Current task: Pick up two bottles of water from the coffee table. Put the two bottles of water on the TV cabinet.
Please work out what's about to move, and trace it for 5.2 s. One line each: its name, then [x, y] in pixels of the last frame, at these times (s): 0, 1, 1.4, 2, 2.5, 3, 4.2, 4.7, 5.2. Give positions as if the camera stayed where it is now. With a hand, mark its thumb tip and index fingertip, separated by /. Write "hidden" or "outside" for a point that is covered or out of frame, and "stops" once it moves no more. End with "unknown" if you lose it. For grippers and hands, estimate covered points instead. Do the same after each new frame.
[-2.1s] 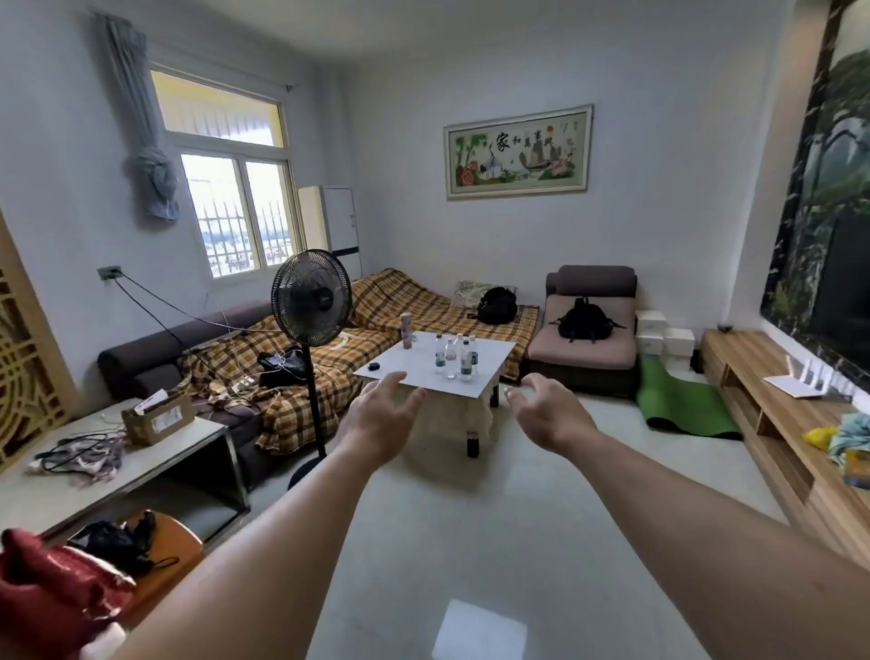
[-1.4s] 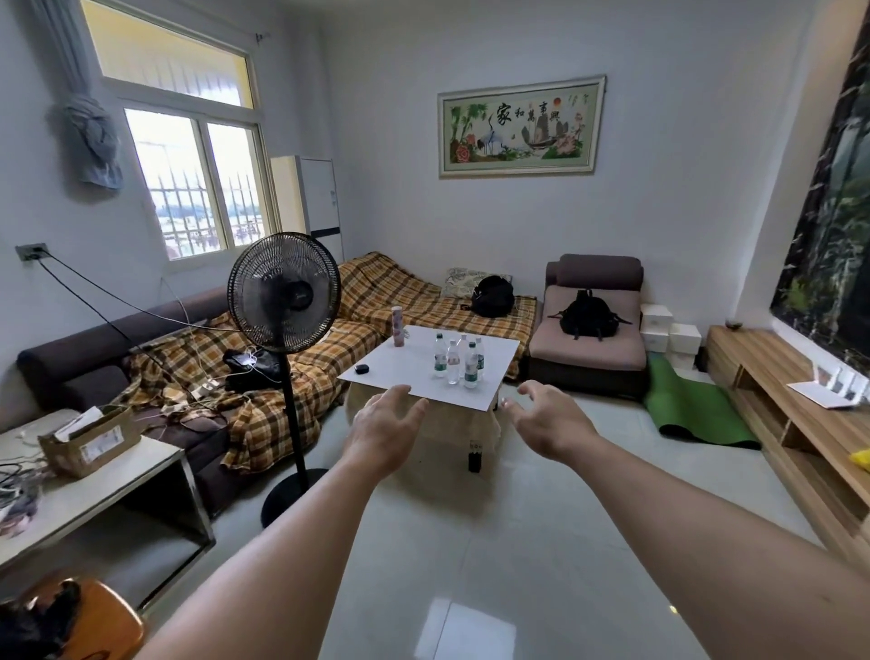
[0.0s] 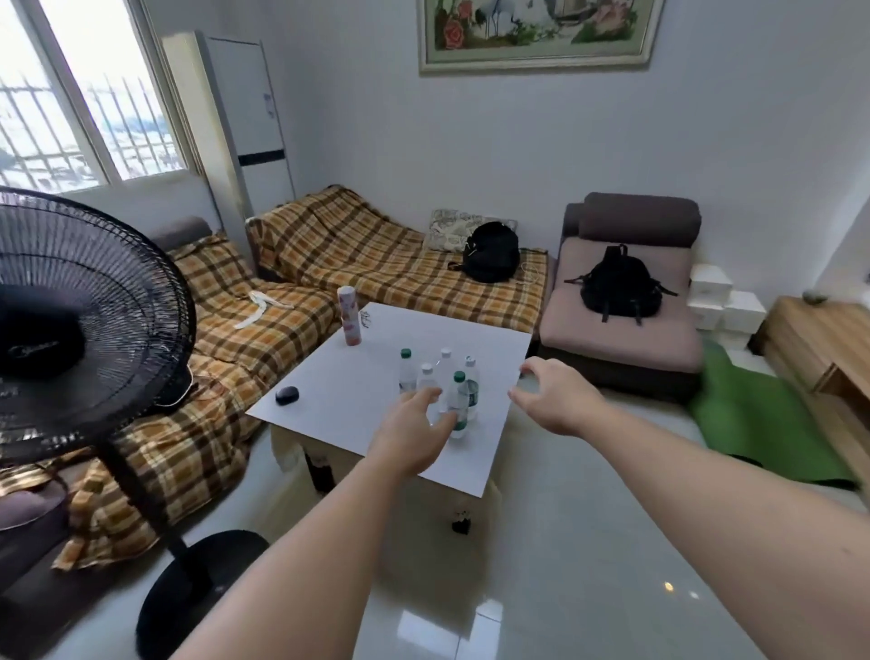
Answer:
green-capped water bottle with green and white label: [458, 404] [458, 404] [458, 404] [458, 404] [458, 404] [462, 404] [560, 330] [807, 347] outside
white-capped water bottle with dark green label: [470, 384] [470, 384] [470, 384] [470, 384] [470, 384] [471, 386] [520, 304] [748, 341] outside
left hand: [454, 406]/[442, 387] [472, 314]/[455, 316] [441, 311]/[427, 316] [438, 327]/[422, 335] [474, 363]/[462, 369] [465, 376]/[458, 375] [570, 285]/[562, 286] [822, 296]/[826, 300] outside
right hand: [507, 387]/[519, 366] [492, 291]/[489, 286] [451, 298]/[447, 294] [439, 321]/[427, 321] [468, 349]/[455, 353] [476, 359]/[469, 364] [533, 276]/[522, 277] [767, 301]/[773, 308] outside

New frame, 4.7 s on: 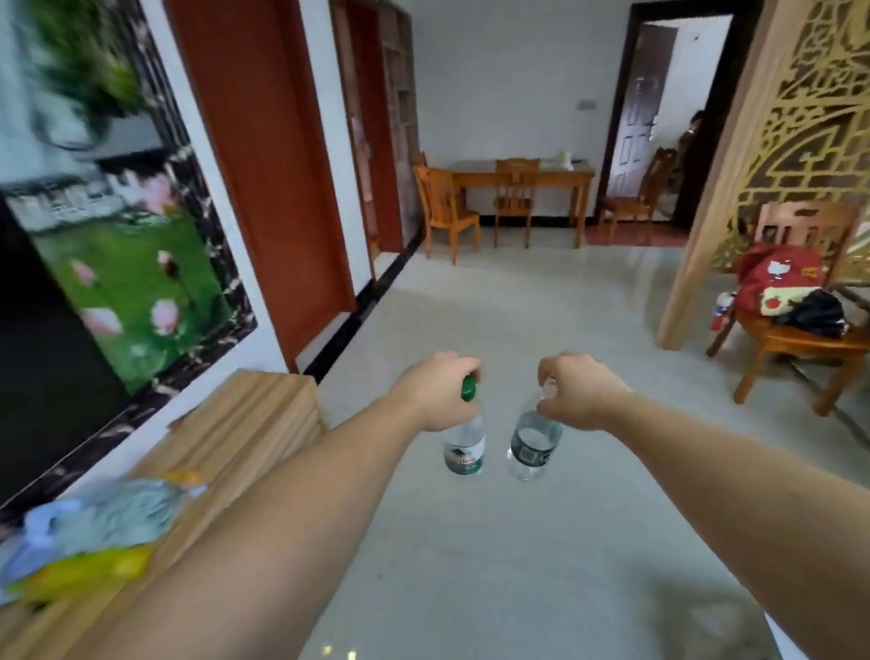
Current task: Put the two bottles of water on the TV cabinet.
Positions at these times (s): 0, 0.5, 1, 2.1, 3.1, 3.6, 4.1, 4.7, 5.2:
green-capped water bottle with green and white label: [464, 435] [144, 564] [228, 555] [275, 368] [218, 328] [207, 329] [197, 342] [187, 353] [196, 368]
white-capped water bottle with dark green label: [534, 438] [280, 503] [302, 504] [315, 349] [251, 312] [233, 313] [226, 322] [214, 338] [214, 354]
left hand: [469, 399]/[477, 384] [150, 500]/[157, 476] [208, 509]/[197, 491] [271, 344]/[264, 325] [218, 318]/[207, 310] [201, 321]/[191, 319] [197, 337]/[191, 337] [186, 352]/[181, 354] [200, 365]/[189, 368]
right hand: [542, 399]/[542, 383] [267, 457]/[261, 439] [278, 460]/[266, 437] [305, 327]/[300, 312] [244, 301]/[240, 298] [224, 309]/[225, 308] [220, 319]/[219, 318] [217, 335]/[210, 335] [213, 352]/[207, 352]

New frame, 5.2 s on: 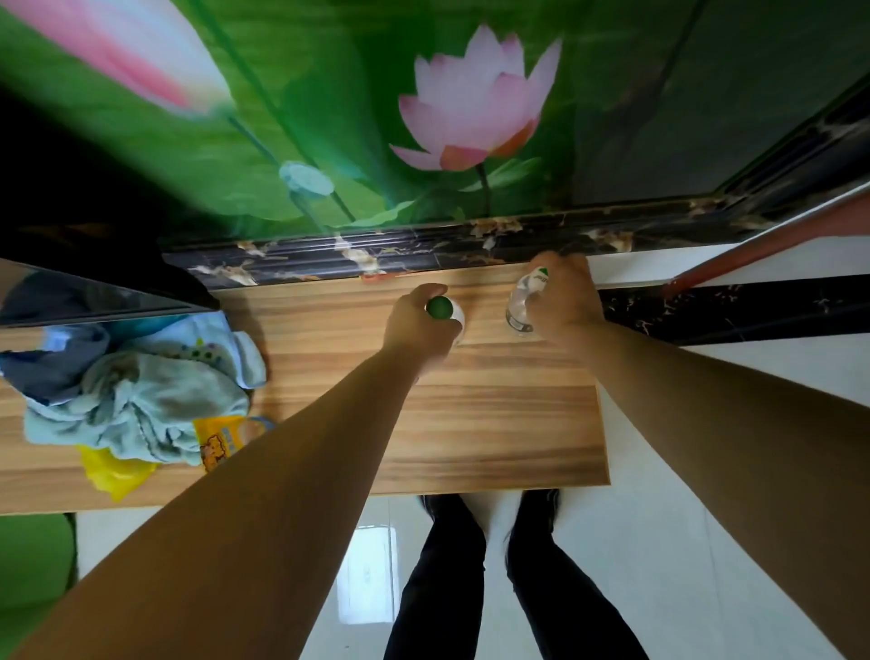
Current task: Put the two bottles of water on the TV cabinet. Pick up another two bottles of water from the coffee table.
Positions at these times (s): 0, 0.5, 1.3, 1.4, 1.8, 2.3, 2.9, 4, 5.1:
left hand: [455, 320]/[447, 286] [380, 257]/[382, 230] unknown
right hand: [531, 294]/[531, 267] [495, 252]/[496, 207] unknown

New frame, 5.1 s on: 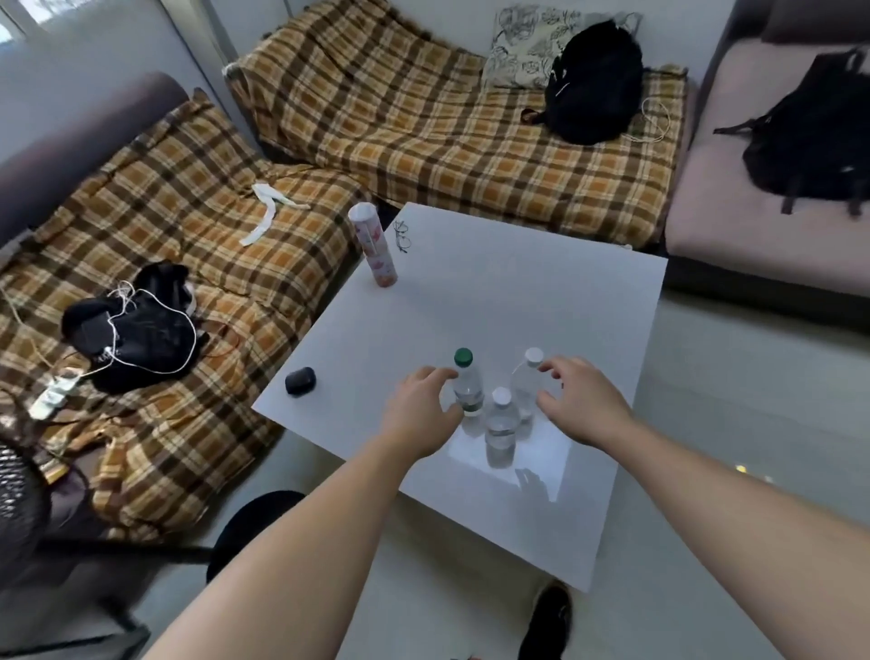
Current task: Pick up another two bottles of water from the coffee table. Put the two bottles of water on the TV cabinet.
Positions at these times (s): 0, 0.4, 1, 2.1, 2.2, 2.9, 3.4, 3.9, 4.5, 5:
green-capped water bottle with green and white label: [468, 384] [468, 384] [476, 380] [462, 364] [477, 357] [622, 384] outside outside hidden hidden
clear unlabelled bottle with white cap: [526, 381] [526, 381] [524, 390] [571, 380] [586, 378] [781, 470] outside hidden hidden hidden
left hand: [458, 401]/[455, 369] [467, 374]/[470, 350] [463, 371]/[474, 354] [466, 341]/[470, 329] [475, 339]/[483, 327] [653, 364]/[676, 348] outside unknown
right hand: [540, 388]/[539, 365] [531, 371]/[533, 355] [523, 377]/[525, 356] [584, 355]/[583, 345] [599, 355]/[600, 342] [865, 458]/[869, 446] outside unknown

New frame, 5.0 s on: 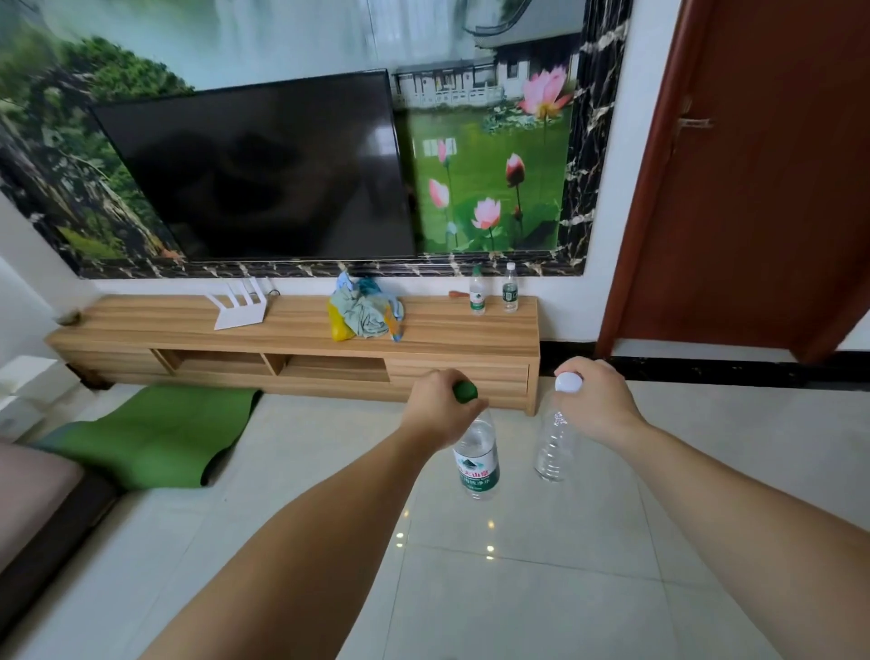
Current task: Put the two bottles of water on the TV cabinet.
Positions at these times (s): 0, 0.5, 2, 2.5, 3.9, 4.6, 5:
green-capped water bottle with green and white label: [474, 446] [472, 332] [474, 249] [481, 248] [462, 283] stops
clear unlabelled bottle with white cap: [557, 431] [550, 330] [509, 249] [519, 244] [493, 284] stops
left hand: [483, 398]/[470, 397] [483, 307]/[476, 303] [480, 238]/[475, 236] [482, 235]/[477, 235] [460, 276]/[457, 274] [462, 230]/[458, 228] [454, 191]/[447, 189]
right hand: [562, 398]/[554, 380] [552, 296]/[551, 289] [511, 231]/[511, 229] [518, 227]/[517, 225] [497, 271]/[491, 270] [482, 216]/[479, 215] [467, 177]/[462, 174]

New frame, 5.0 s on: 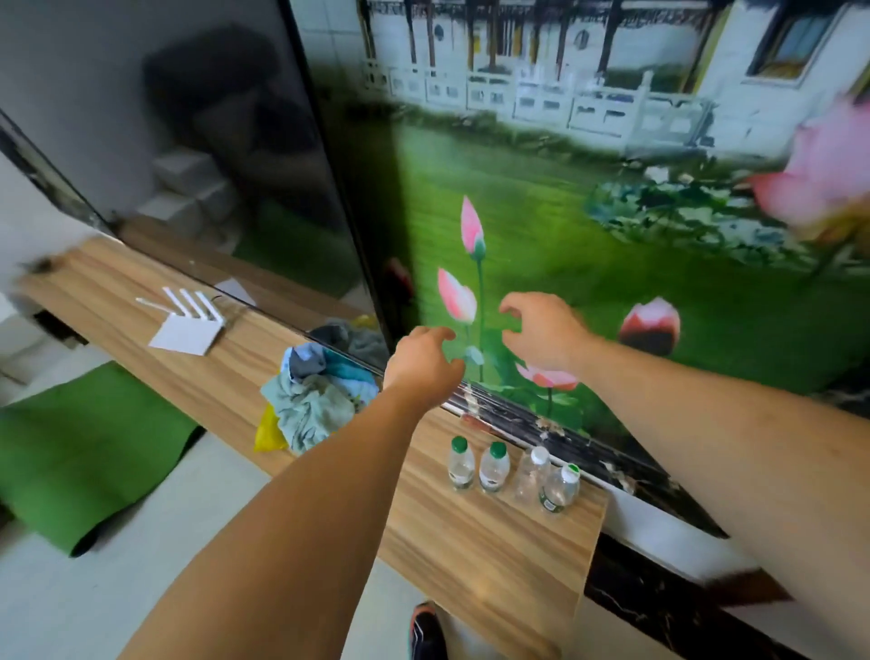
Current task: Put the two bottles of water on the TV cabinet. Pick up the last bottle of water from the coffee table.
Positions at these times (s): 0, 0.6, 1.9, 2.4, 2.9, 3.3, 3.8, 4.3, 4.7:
left hand: [455, 360]/[451, 334] [301, 473]/[294, 429] unknown
right hand: [502, 330]/[498, 309] [406, 384]/[397, 359] unknown

